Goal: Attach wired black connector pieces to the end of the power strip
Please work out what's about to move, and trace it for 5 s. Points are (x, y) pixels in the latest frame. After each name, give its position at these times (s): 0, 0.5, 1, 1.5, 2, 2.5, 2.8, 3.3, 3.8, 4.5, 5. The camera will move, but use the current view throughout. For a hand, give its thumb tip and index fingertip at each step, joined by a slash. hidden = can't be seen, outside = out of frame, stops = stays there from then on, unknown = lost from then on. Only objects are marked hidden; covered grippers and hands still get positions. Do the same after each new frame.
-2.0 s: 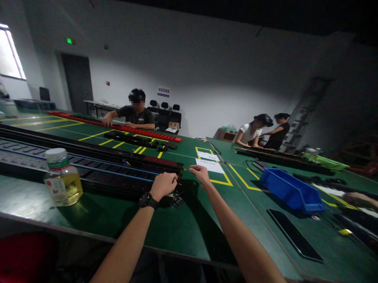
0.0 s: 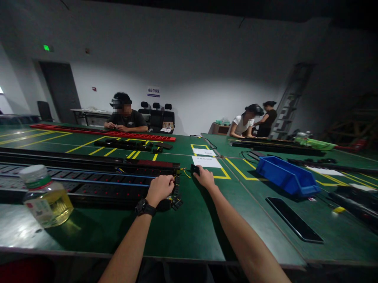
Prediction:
black connector with yellow wires: (194, 169) (188, 168) (185, 168) stops
black connector block with terminals: (177, 204) (177, 204) (177, 204) (177, 204) (177, 204) (178, 195) (182, 196) (191, 194) (204, 187) (221, 177) (221, 177)
right hand: (196, 173)/(197, 166) (190, 170)/(189, 167) (188, 170)/(187, 168) (182, 170)/(183, 168) (184, 174)/(184, 170) (179, 195)/(178, 195) (184, 197)/(182, 197) (193, 190)/(193, 191) (209, 183)/(212, 188) (179, 199)/(176, 194) (177, 202)/(169, 199)

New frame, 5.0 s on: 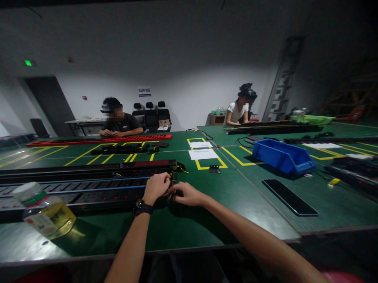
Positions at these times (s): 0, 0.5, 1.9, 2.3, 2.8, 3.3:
black connector with yellow wires: (175, 193) hidden (212, 168) (208, 171) (207, 172) (207, 176)
black connector with yellow wires: hidden hidden hidden hidden (165, 173) (185, 176)
left hand: (168, 179)/(170, 180) (169, 179)/(170, 180) (168, 180)/(169, 181) (167, 178)/(168, 180) (164, 171)/(166, 172) (190, 169)/(190, 176)
right hand: (175, 198)/(167, 196) (192, 170)/(196, 178) (215, 163)/(214, 163) (210, 166)/(209, 164) (210, 168)/(210, 168) (210, 169)/(209, 168)

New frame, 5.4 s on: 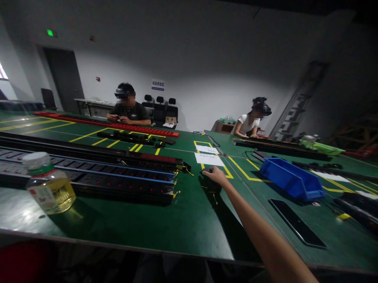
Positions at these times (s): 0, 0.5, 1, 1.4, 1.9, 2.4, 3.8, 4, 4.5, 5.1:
black connector with yellow wires: (187, 166) (187, 166) (187, 166) (190, 169) (185, 169) hidden (202, 165) stops
black connector with yellow wires: (208, 180) (201, 168) (203, 169) (205, 171) stops
right hand: (204, 172)/(209, 171) (199, 167)/(201, 165) (198, 162)/(196, 163) (193, 167)/(193, 169) (187, 170)/(188, 173) (185, 168)/(186, 170) (222, 180)/(222, 182) (222, 182)/(222, 185) (218, 180)/(219, 183) (219, 182)/(219, 183)

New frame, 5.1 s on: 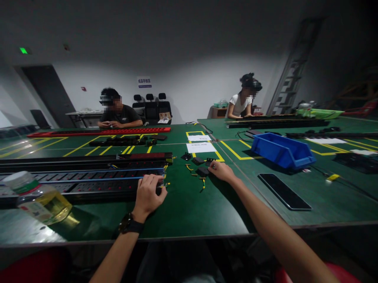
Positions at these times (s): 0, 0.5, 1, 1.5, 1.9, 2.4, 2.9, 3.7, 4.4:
left hand: (162, 186)/(163, 181) (166, 187)/(167, 182) (164, 187)/(167, 184) (164, 187)/(166, 181) (162, 187)/(163, 183) (162, 188)/(162, 187) stops
right hand: (209, 168)/(210, 169) (209, 168)/(210, 169) (209, 169)/(210, 169) (178, 164)/(180, 166) (164, 177)/(163, 179) (164, 175)/(163, 176) (165, 176)/(164, 177) (163, 177)/(160, 180) (164, 178)/(160, 180)

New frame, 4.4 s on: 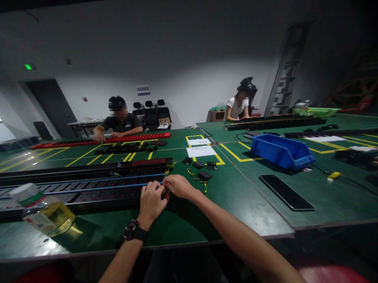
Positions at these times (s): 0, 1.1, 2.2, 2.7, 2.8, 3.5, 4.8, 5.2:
right hand: (166, 184)/(162, 186) (163, 182)/(167, 191) (176, 170)/(174, 179) (176, 171)/(174, 179) (173, 174)/(173, 183) (173, 190)/(173, 190) stops

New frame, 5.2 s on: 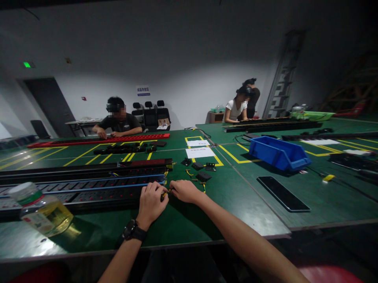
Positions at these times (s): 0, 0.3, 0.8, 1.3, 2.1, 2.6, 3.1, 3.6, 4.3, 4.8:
right hand: (173, 190)/(172, 190) (173, 190)/(172, 190) (173, 189)/(172, 189) (173, 190)/(172, 189) (173, 190)/(172, 190) (173, 190)/(172, 189) (173, 190)/(172, 189) (181, 176)/(180, 177) (219, 165)/(214, 161) (217, 161)/(214, 160)

